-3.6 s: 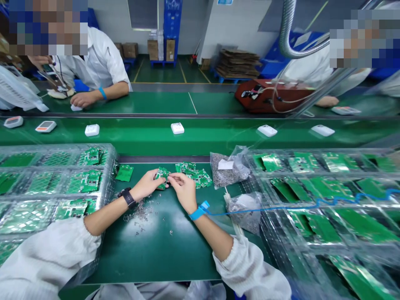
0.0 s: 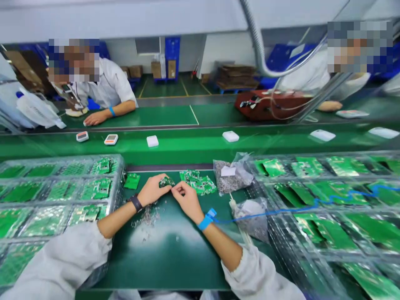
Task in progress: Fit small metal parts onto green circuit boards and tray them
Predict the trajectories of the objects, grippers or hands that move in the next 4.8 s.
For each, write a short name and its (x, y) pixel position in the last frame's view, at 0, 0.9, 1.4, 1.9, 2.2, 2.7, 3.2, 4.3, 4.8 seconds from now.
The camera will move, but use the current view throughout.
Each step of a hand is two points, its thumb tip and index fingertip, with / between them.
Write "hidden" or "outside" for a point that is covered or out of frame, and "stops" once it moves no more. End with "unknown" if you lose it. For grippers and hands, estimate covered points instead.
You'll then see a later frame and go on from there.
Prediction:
small green circuit board: (166, 182) (171, 188) (163, 180) (164, 185) (164, 185) (188, 177) (188, 176) hidden hidden
small green circuit board: (132, 181) (132, 181) (132, 181) (132, 181) (132, 181) (128, 181) hidden (156, 199) (163, 185)
left hand: (170, 184)/(170, 183) (175, 192)/(180, 181) (173, 177)/(173, 172) (174, 176)/(173, 177) (173, 175)/(173, 177) (149, 177)/(153, 166) (148, 176)/(151, 166) (167, 192)/(164, 179) (167, 189)/(163, 182)
right hand: (172, 188)/(173, 192) (177, 186)/(178, 189) (171, 187)/(172, 192) (167, 194)/(168, 203) (167, 194)/(168, 202) (195, 176)/(188, 182) (166, 200)/(166, 201) (168, 193)/(167, 192) (168, 193)/(168, 193)

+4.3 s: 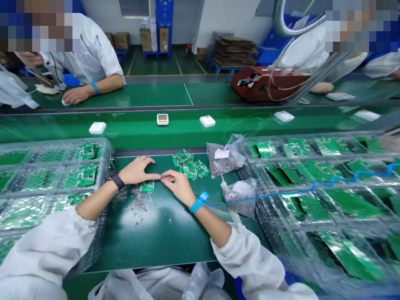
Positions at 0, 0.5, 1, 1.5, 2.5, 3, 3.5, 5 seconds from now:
small green circuit board: (148, 185) (154, 171) (155, 168) (157, 170) (152, 162) (151, 164) (150, 166) (159, 168)
left hand: (159, 177)/(155, 165) (159, 175)/(154, 167) (162, 163)/(164, 162) (163, 173)/(164, 169) (165, 162)/(159, 159) (164, 163)/(158, 162) (161, 158)/(156, 158) (163, 171)/(165, 165)
right hand: (160, 179)/(159, 178) (160, 179)/(159, 179) (163, 174)/(163, 174) (164, 172)/(165, 172) (162, 176)/(162, 175) (155, 184)/(155, 182) (160, 181)/(160, 182) (166, 170)/(168, 166)

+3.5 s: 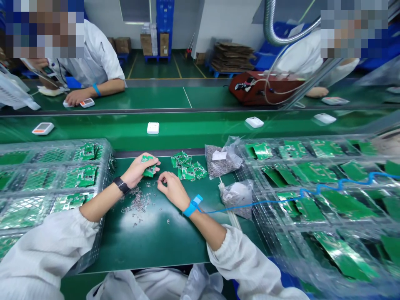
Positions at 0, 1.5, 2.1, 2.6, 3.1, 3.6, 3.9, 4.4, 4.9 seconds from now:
small green circuit board: (149, 166) (158, 168) (159, 170) (159, 171) (162, 172) (155, 166) (157, 167) (181, 158) hidden
left hand: (160, 159)/(155, 159) (163, 172)/(164, 165) (163, 174)/(165, 168) (166, 177)/(166, 170) (167, 177)/(169, 170) (165, 166)/(161, 160) (161, 162)/(158, 155) (158, 165)/(156, 156) (127, 164)/(130, 149)
right hand: (159, 181)/(159, 183) (165, 170)/(167, 167) (166, 172)/(169, 168) (166, 172)/(169, 171) (167, 170)/(171, 169) (157, 177)/(159, 186) (157, 176)/(155, 184) (173, 163)/(166, 161) (158, 185)/(155, 180)

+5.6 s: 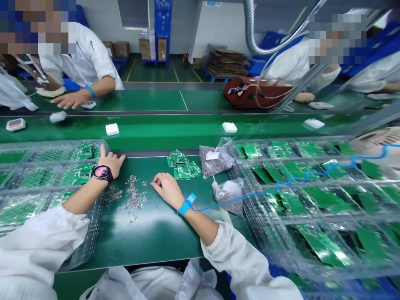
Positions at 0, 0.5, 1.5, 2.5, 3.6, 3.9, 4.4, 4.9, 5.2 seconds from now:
small green circuit board: hidden (131, 162) (146, 164) (146, 161) (155, 170) (157, 173) (161, 173) (149, 161) (149, 161)
left hand: (119, 165)/(125, 156) (133, 168)/(140, 152) (155, 167)/(151, 154) (151, 158)/(152, 158) (158, 173)/(157, 177) (160, 175)/(163, 174) (160, 176)/(164, 172) (157, 163)/(154, 165) (158, 164)/(153, 167)
right hand: (152, 183)/(154, 183) (152, 182)/(153, 184) (160, 172)/(160, 169) (154, 178)/(153, 178) (161, 172)/(166, 172) (162, 172)/(166, 173) (162, 173)/(165, 172) (156, 180)/(153, 179) (151, 195)/(152, 193)

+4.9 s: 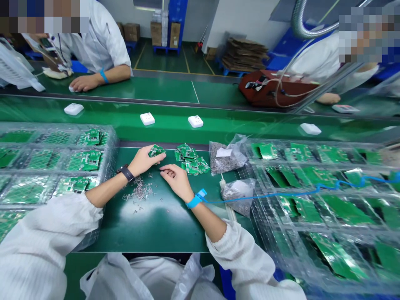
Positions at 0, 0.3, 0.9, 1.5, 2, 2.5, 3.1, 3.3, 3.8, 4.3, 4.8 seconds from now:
small green circuit board: (156, 152) (157, 152) (158, 157) (160, 161) (161, 163) (161, 161) (161, 163) stops
left hand: (165, 154)/(161, 156) (166, 155)/(160, 158) (166, 160)/(162, 161) (168, 166)/(166, 163) (169, 165)/(165, 164) (169, 165)/(163, 163) (168, 166)/(165, 163) (169, 165)/(165, 163) (168, 166)/(164, 165) (170, 166)/(161, 166) (169, 165)/(161, 167)
right hand: (162, 172)/(159, 170) (155, 187)/(157, 185) (163, 168)/(167, 169) (168, 163)/(168, 165) stops

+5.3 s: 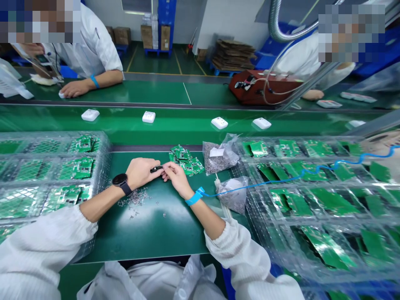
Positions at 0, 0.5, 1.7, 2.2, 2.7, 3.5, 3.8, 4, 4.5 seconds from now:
small green circuit board: (156, 168) (155, 168) (186, 149) (185, 155) (184, 141) (181, 150) (182, 148) (182, 150) (184, 151)
left hand: (164, 169)/(154, 172) (164, 167)/(155, 173) (177, 151)/(196, 150) (172, 150)/(192, 155) (186, 149)/(187, 136) (186, 155)/(176, 145) (186, 154)/(177, 144) (185, 155)/(177, 145) (182, 158)/(189, 146)
right hand: (163, 165)/(162, 171) (166, 166)/(164, 172) (155, 170)/(159, 178) (150, 174)/(156, 181) stops

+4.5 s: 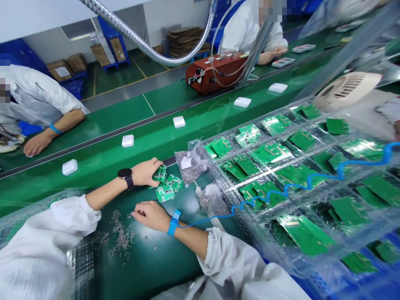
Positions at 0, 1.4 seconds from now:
small green circuit board: (160, 174) (156, 182)
left hand: (159, 182)/(163, 166) (172, 199)/(166, 183)

